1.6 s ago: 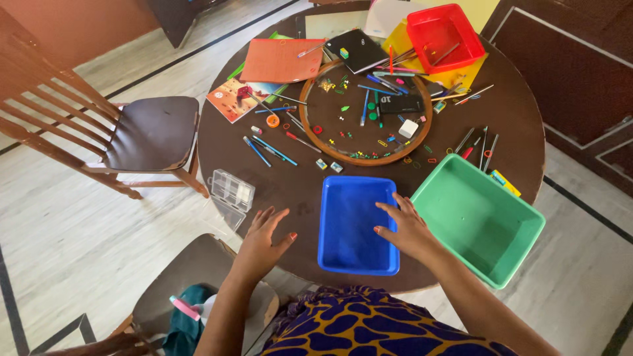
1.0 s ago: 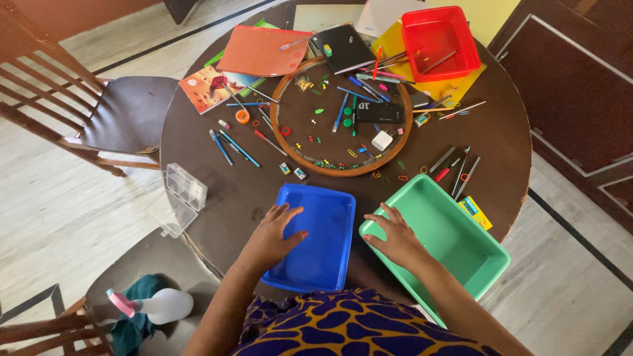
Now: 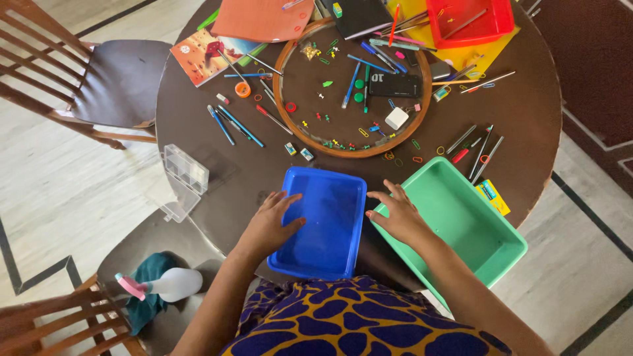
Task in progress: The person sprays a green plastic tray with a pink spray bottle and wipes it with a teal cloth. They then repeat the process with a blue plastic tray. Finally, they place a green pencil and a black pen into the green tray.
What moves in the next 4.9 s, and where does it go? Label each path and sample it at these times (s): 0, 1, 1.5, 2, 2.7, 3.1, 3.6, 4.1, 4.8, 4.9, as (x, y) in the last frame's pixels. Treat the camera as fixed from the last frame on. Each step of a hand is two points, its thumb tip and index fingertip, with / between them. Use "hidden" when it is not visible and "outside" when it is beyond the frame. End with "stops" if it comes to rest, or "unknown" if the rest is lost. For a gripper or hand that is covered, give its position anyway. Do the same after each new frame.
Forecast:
blue plastic tray: (319, 222) (282, 214) (273, 209) (268, 208) stops
green plastic tray: (450, 230) (450, 230) (443, 231) (408, 229) (410, 232) (406, 231) (390, 225) (389, 223) (387, 222) (386, 218)
green pencil: hidden hidden hidden (475, 217) (467, 242) (455, 224) (374, 258) (365, 266) (375, 264) (375, 264)
left hand: (302, 222)/(298, 196) (242, 208)/(246, 195) (275, 216)/(270, 177) (317, 230)/(316, 191) (332, 255)/(338, 223) (348, 280)/(365, 258) (334, 251)/(340, 227) (357, 278)/(361, 248) (351, 288)/(356, 257) (349, 286)/(355, 256)
right hand: (367, 215)/(368, 195) (311, 235)/(309, 219) (398, 284)/(403, 253) (355, 244)/(364, 214) (473, 253)/(476, 240) (470, 250)/(467, 241) (413, 270)/(407, 261) (391, 271)/(392, 271) (392, 257)/(393, 238) (391, 255)/(392, 237)

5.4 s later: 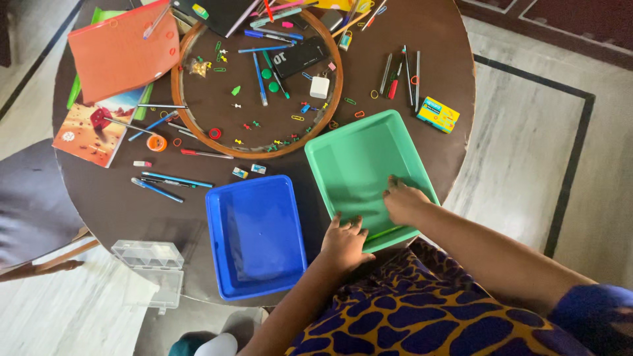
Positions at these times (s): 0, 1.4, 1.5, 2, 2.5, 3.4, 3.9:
green plastic tray: (372, 181) (360, 175) (360, 175) (364, 176) (363, 174) (376, 170) (376, 170)
black pen: (408, 76) (408, 76) (408, 76) (408, 76) (413, 77) (410, 116) (386, 170)
left hand: (372, 259)/(362, 231) (390, 242)/(377, 221) (392, 241)/(376, 221) (394, 245)/(377, 219) (391, 247)/(379, 219) (411, 195)/(379, 168) (381, 196)/(376, 194)
right hand: (395, 211)/(390, 195) (414, 124)/(404, 122) (425, 107)/(416, 106) (431, 95)/(421, 97) (434, 94)/(422, 99) (424, 111)/(407, 111) (395, 159)/(389, 146)

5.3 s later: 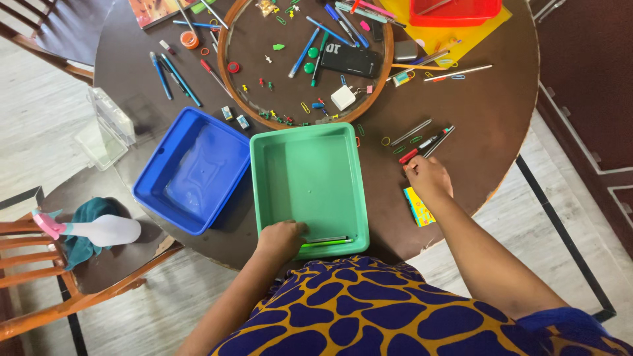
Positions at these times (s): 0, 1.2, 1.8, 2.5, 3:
silver striped pencil: (432, 148) (322, 206) (325, 236) (330, 240) (330, 240)
left hand: (303, 241)/(305, 233) (302, 205)/(289, 186) (313, 243)/(316, 237) (309, 241)/(312, 241) (308, 244)/(313, 242)
right hand: (408, 169)/(410, 168) (352, 215)/(355, 210) (336, 238)/(339, 233) (424, 157)/(408, 141) (426, 149)/(421, 133)

